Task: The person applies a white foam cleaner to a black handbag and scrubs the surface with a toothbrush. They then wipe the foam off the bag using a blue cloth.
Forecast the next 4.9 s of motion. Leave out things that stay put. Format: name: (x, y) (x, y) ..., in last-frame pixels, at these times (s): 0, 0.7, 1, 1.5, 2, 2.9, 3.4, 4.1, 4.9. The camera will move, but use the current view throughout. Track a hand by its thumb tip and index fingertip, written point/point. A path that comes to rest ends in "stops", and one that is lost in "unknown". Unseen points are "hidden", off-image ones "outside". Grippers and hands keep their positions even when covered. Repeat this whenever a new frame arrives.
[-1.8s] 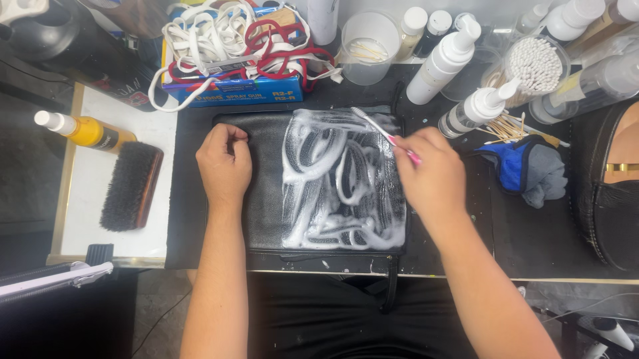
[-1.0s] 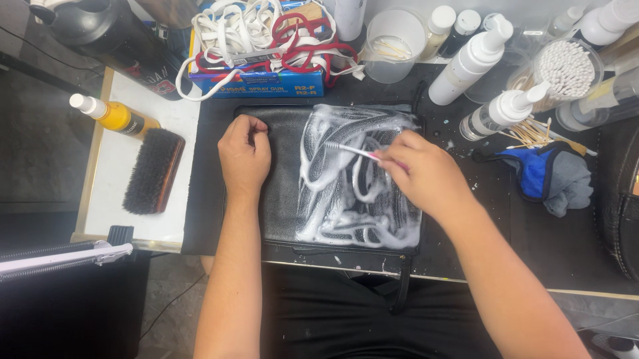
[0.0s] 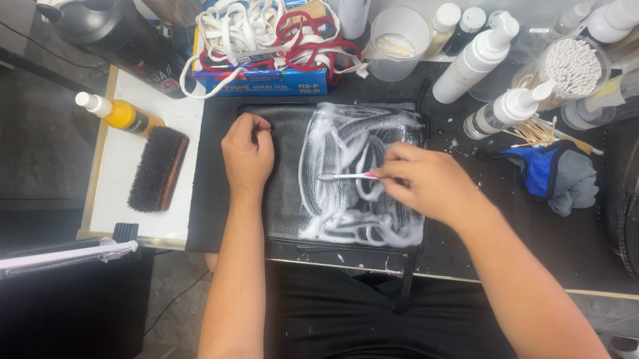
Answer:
pink and white toothbrush: (370, 176) (353, 213) (345, 221) (394, 226) (430, 188) (454, 240) (428, 239) (432, 166) (435, 238)
right hand: (383, 194)/(371, 186) (372, 219)/(369, 211) (357, 227)/(358, 219) (403, 231)/(407, 222) (431, 201)/(439, 195) (462, 250)/(464, 242) (439, 247)/(441, 239) (429, 181)/(431, 177) (447, 246)/(452, 242)

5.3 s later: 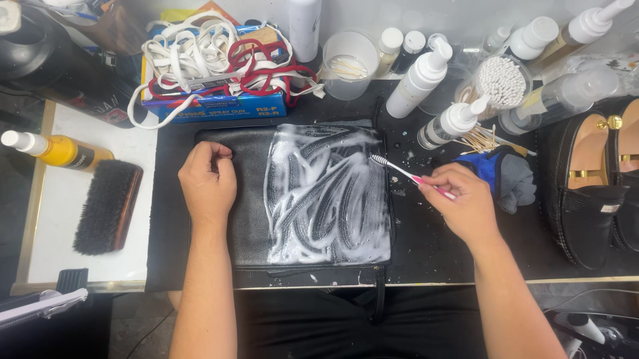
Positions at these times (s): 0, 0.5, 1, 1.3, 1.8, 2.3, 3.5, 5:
pink and white toothbrush: (413, 177) (422, 186) (373, 201) (330, 176) (324, 176) (321, 239) (422, 170) (422, 170)
blue and grey cloth: (497, 177) (497, 177) (497, 177) (497, 177) (497, 177) (497, 177) (498, 171) (281, 140)
right hand: (421, 190)/(426, 184) (432, 199)/(433, 191) (389, 206)/(388, 199) (343, 187)/(345, 180) (329, 192)/(332, 185) (335, 236)/(339, 227) (486, 187)/(514, 160) (278, 140)/(276, 122)

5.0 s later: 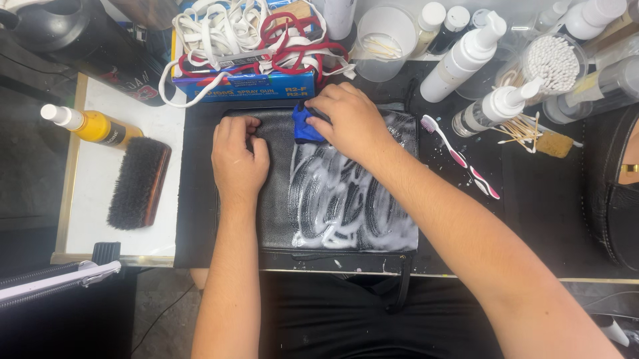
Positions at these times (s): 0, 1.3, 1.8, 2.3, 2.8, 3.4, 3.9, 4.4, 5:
blue and grey cloth: (316, 124) (402, 140) (405, 164) (404, 180) (408, 193) (403, 205) (404, 201) (418, 212) (402, 195)
right hand: (311, 124)/(310, 105) (405, 145)/(395, 117) (405, 165)/(407, 143) (399, 182)/(412, 152) (439, 241)/(402, 183) (428, 249)/(404, 197) (408, 233)/(406, 193) (416, 251)/(431, 203) (397, 219)/(410, 193)

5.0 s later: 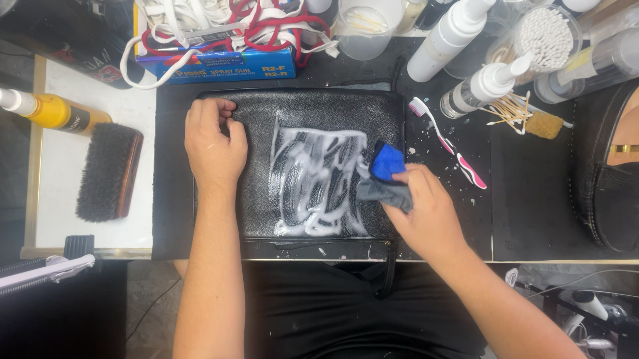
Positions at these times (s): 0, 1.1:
blue and grey cloth: (387, 178) (381, 162)
right hand: (384, 204)/(397, 176) (372, 193)/(369, 156)

